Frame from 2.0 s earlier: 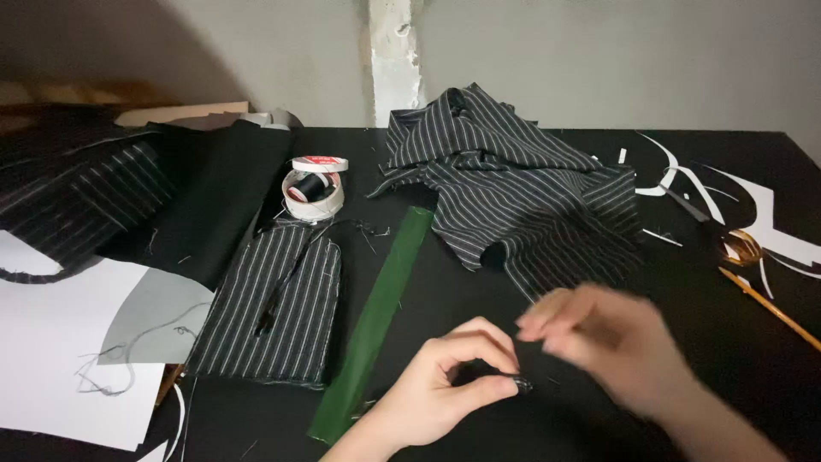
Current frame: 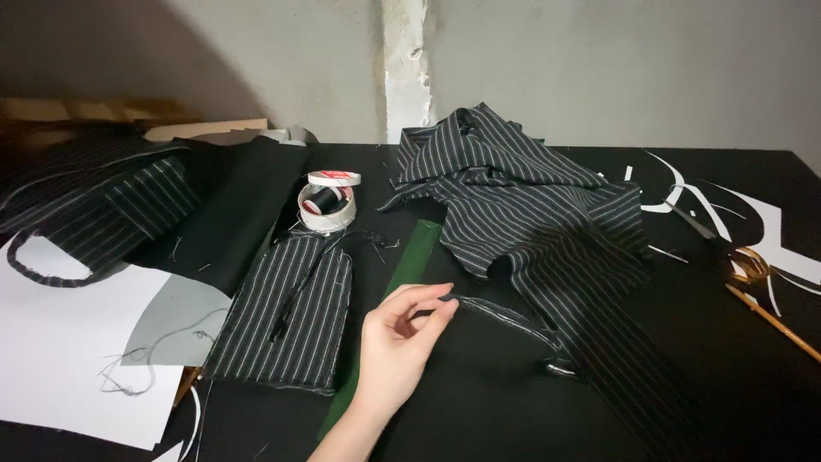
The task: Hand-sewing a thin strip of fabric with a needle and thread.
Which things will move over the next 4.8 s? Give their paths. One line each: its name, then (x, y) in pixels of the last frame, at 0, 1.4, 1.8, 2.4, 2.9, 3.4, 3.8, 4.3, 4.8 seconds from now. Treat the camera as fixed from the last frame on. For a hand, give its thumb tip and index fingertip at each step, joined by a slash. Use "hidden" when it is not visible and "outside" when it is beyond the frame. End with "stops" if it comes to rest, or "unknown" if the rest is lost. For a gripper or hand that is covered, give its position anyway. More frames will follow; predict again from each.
thin pinstriped fabric strip: (513, 321) (530, 311) (535, 311) (535, 313) (516, 344) (559, 355) (560, 361) (558, 372) (546, 365)
sewing needle with black thread: hidden (494, 336) (494, 342) hidden hidden hidden (524, 358) (517, 363) (511, 357)
left hand: (452, 306)/(454, 290) (477, 334)/(477, 319) (481, 337)/(480, 329) (483, 338)/(480, 326) (490, 344)/(486, 339) (507, 364)/(499, 341) (501, 358)/(504, 345) (505, 364)/(495, 351) (499, 353)/(483, 324)
right hand: (749, 344)/(740, 316) (501, 347)/(505, 354) (495, 355)/(498, 367) (565, 353)/(534, 368) (519, 340)/(545, 372) (529, 363)/(538, 372) (530, 370)/(536, 374) (529, 375)/(534, 376) (565, 345)/(517, 330)

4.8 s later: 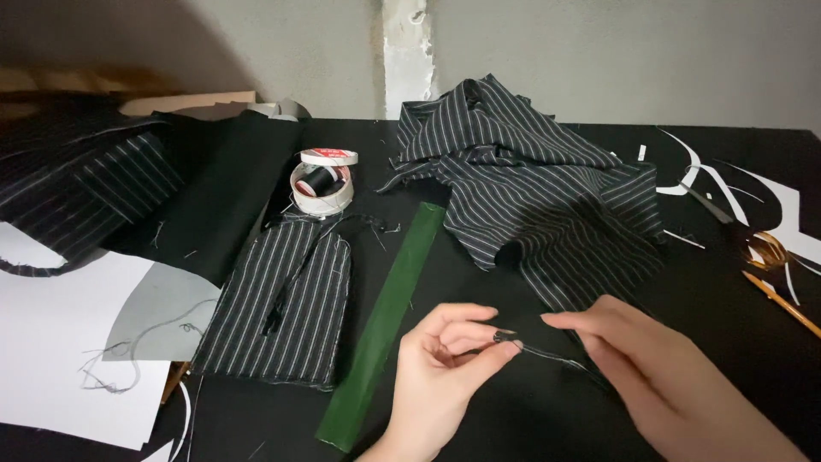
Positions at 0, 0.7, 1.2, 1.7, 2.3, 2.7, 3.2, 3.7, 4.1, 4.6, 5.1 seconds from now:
thin pinstriped fabric strip: (567, 363) (566, 357) (576, 361) (573, 368) (559, 356) (568, 354) (565, 349) (566, 348) (573, 364) (579, 371) (593, 407)
sewing needle with black thread: (526, 353) (517, 345) (527, 344) (520, 338) (511, 327) (508, 325) (516, 325) (662, 197) (786, 196) (734, 197) (710, 201)
left hand: (515, 349)/(497, 317) (513, 353)/(500, 335) (518, 351)/(505, 340) (514, 348)/(509, 346) (501, 334)/(502, 332) (511, 345)/(515, 344) (513, 342)/(514, 346) (501, 334)/(497, 330) (508, 348)/(509, 342) (507, 359)/(503, 350) (520, 391)/(510, 374)
right hand: (587, 342)/(534, 325) (529, 349)/(542, 375) (540, 354)/(556, 381) (533, 344)/(553, 376) (526, 352)/(514, 343) (532, 344)/(526, 355) (523, 317)/(508, 321) (669, 202)/(685, 210) (794, 197)/(794, 201) (745, 194)/(748, 207) (715, 205)/(714, 202)

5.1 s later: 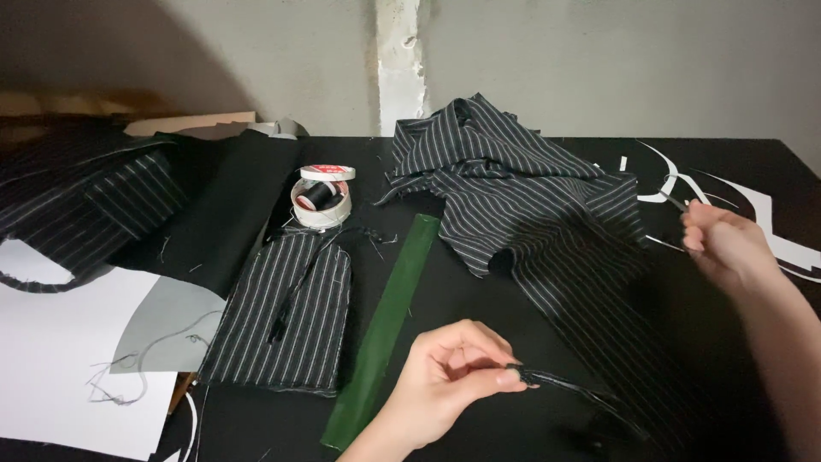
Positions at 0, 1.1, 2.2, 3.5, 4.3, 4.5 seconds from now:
thin pinstriped fabric strip: (580, 391) (461, 357) (461, 335) (400, 360) (407, 356) (402, 353)
sewing needle with black thread: (686, 205) hidden hidden (512, 351) (497, 343) (494, 336)
left hand: (514, 380)/(503, 365) (519, 372)/(512, 336) (495, 333)/(492, 332) (501, 346)/(490, 360) (481, 356)/(483, 361) (484, 338)/(476, 347)
right hand: (690, 209)/(690, 206) (523, 338)/(537, 352) (528, 338)/(518, 345) (522, 357)/(549, 386) (507, 346)/(511, 361) (504, 347)/(503, 359)

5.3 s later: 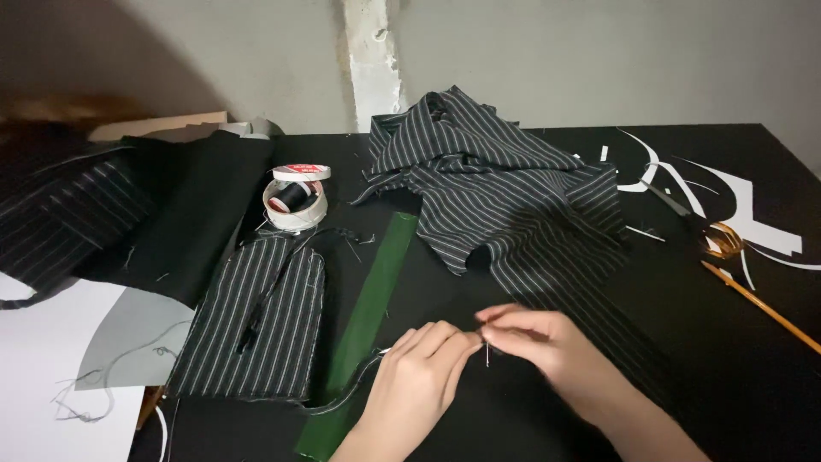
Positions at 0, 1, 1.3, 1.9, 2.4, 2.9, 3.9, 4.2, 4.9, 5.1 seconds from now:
thin pinstriped fabric strip: (381, 354) (380, 369) (377, 371) (383, 372) (375, 368) (381, 342) (387, 353) (386, 373) (385, 380) (382, 381)
sewing needle with black thread: (488, 352) (637, 246) (677, 240) (718, 245) hidden hidden (498, 358) (493, 364) (490, 369) (488, 371)
left hand: (473, 347)/(475, 344) (472, 350)/(471, 353) (467, 348)/(469, 358) (479, 353)/(478, 362) (476, 352)/(474, 335) (477, 348)/(476, 347) (487, 362)/(481, 365) (489, 369)/(489, 379) (485, 372)/(487, 393) (482, 370)/(485, 390)
right hand: (488, 337)/(474, 337) (639, 244)/(644, 264) (682, 237)/(675, 254) (734, 242)/(731, 245) (496, 347)/(504, 359) (529, 337)/(497, 327) (508, 356)/(505, 367) (502, 370)/(496, 373) (492, 369)/(491, 389) (492, 370)/(494, 388)

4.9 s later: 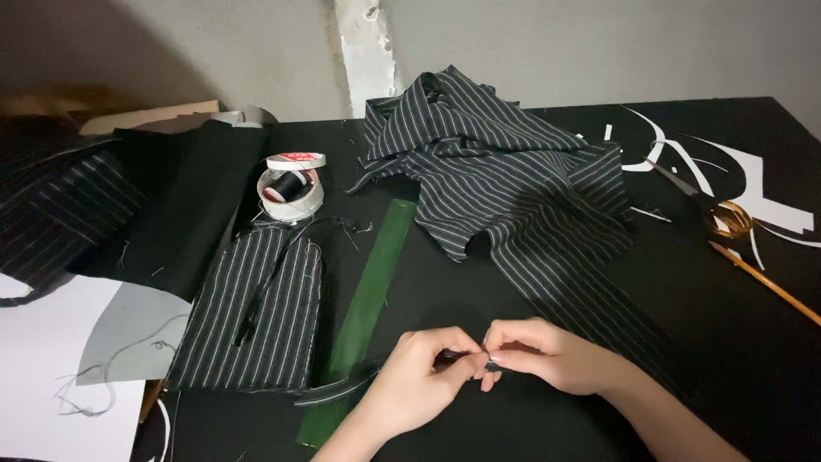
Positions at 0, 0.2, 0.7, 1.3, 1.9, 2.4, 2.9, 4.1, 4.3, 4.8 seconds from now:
thin pinstriped fabric strip: (381, 368) (379, 370) (380, 370) (373, 365) (357, 360) (349, 360) (348, 352) (369, 347) (378, 343) (376, 348)
sewing needle with black thread: (489, 355) (487, 357) (486, 358) (476, 353) hidden hidden hidden (483, 332) (482, 327) (478, 321)
left hand: (483, 358)/(486, 380) (480, 357)/(484, 376) (475, 359)/(483, 383) (470, 347)/(475, 358) (434, 322)/(438, 332) (432, 311)/(428, 326) (443, 311)/(443, 310) (475, 336)/(460, 340) (460, 332)/(463, 339) (464, 329)/(465, 336)
right hand: (490, 356)/(489, 375) (490, 357)/(493, 374) (490, 357)/(498, 375) (481, 354)/(482, 356) outside (793, 242)/(789, 249) (587, 271)/(566, 252) (489, 339)/(493, 360) (490, 336)/(492, 352) (485, 326)/(481, 343)

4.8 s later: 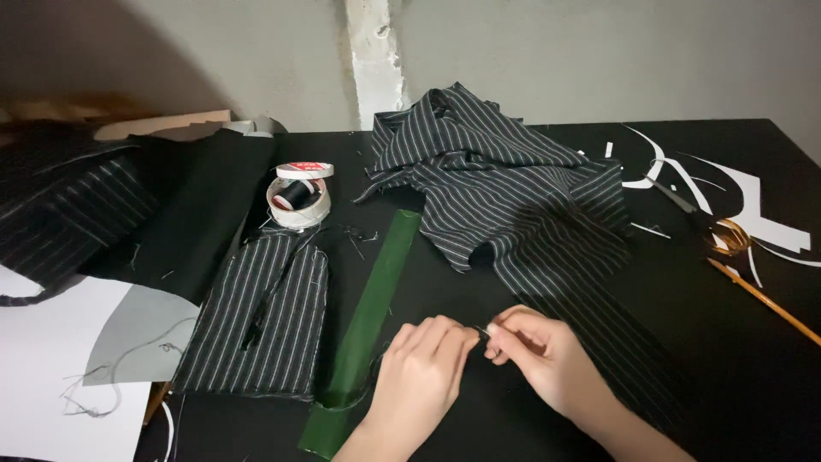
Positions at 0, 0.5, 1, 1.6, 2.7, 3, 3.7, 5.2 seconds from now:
thin pinstriped fabric strip: (381, 354) (382, 350) (387, 360) (394, 361) (386, 364) (385, 355) (383, 376) (499, 361)
sewing needle with black thread: (481, 330) (482, 328) (493, 356) (681, 247) hidden hidden (497, 362) (512, 362)
left hand: (468, 337)/(468, 344) (471, 341)/(475, 343) (485, 346)/(482, 349) (482, 351)/(482, 354) (486, 355)/(483, 342) (479, 350)/(476, 351) (487, 363)/(484, 368) (487, 355)/(483, 354)
right hand: (488, 336)/(484, 352) (490, 344)/(487, 363) (497, 335)/(483, 340) (685, 245)/(691, 250) (505, 354)/(519, 369) (521, 332)/(500, 338) (502, 360)/(504, 366) (523, 367)/(542, 387)

